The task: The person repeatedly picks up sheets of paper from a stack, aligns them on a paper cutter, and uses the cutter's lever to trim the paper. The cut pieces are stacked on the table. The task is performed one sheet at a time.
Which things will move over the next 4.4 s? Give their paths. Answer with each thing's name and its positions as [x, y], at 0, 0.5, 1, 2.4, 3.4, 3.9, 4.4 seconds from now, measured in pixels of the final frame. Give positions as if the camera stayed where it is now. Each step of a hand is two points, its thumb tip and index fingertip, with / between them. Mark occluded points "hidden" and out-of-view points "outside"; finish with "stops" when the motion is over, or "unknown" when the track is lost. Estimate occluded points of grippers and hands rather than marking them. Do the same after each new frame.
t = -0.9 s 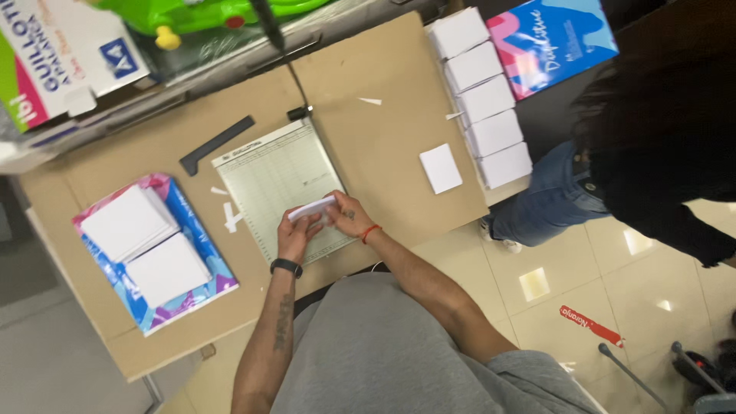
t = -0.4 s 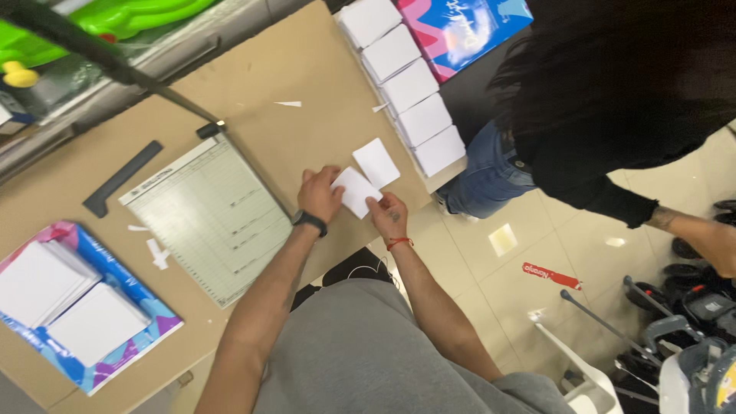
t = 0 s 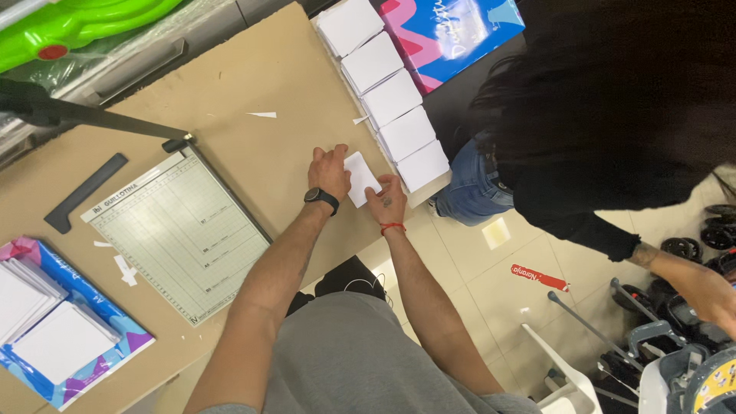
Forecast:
white paper sheet: [63, 342] [63, 342] [63, 342] [50, 340] [33, 355] [194, 297] [218, 261]
left hand: [347, 172]/[346, 149] [347, 218]/[344, 203] [279, 292]/[271, 277] [108, 382]/[107, 372] [113, 363]/[94, 344] [190, 288]/[192, 281] [207, 264]/[209, 254]
right hand: [368, 186]/[381, 178] [364, 229]/[367, 221] [280, 252]/[280, 248] [100, 341]/[85, 325] [74, 330]/[77, 327] [229, 285]/[235, 259] [246, 249]/[244, 239]

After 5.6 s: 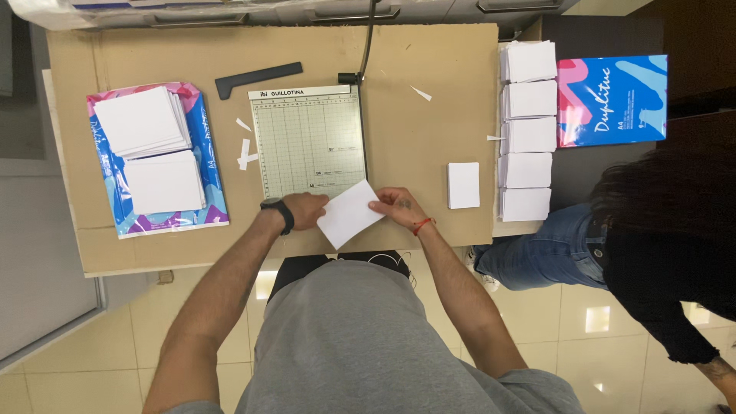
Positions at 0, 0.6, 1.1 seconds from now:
white paper sheet: [350, 214] [361, 131] [360, 135]
left hand: [326, 212]/[328, 210] [340, 145]/[346, 131] [344, 152]/[348, 134]
right hand: [365, 203]/[367, 200] [380, 133]/[381, 136] [379, 136]/[380, 140]

